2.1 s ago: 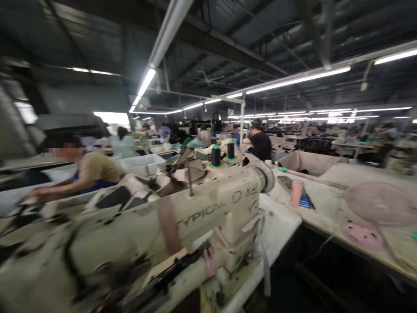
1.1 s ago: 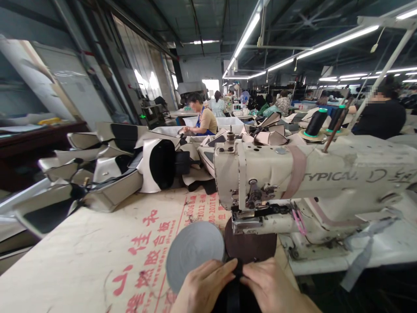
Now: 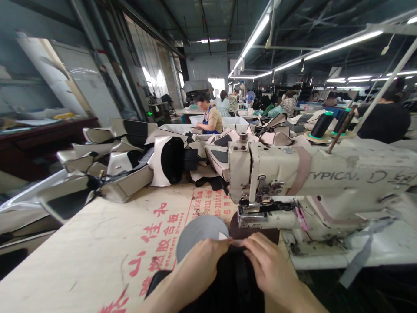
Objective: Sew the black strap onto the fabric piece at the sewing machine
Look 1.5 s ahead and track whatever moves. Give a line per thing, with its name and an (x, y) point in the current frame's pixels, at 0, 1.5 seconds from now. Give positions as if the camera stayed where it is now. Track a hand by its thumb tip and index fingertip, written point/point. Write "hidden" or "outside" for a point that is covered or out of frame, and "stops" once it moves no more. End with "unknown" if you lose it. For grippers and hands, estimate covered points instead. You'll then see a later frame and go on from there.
black and beige fabric piece with buckled black strap: (225, 283) (229, 257)
left hand: (215, 258)/(241, 251) (227, 231)/(232, 232)
right hand: (248, 251)/(241, 256) (243, 231)/(236, 233)

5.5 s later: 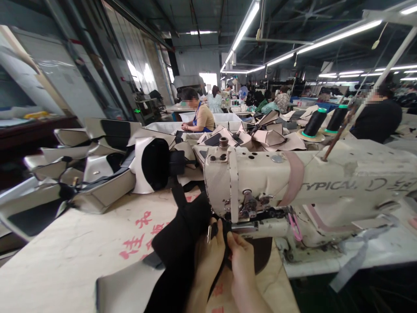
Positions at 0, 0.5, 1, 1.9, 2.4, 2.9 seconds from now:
right hand: (228, 232)/(222, 232) (228, 232)/(220, 234) (229, 234)/(229, 238) (228, 231)/(228, 246) (228, 226)/(233, 246) unknown

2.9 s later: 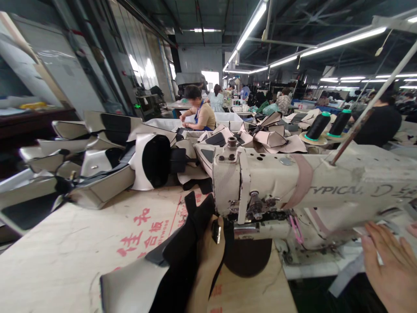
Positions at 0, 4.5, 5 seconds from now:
black and beige fabric piece with buckled black strap: (171, 261) hidden (145, 240)

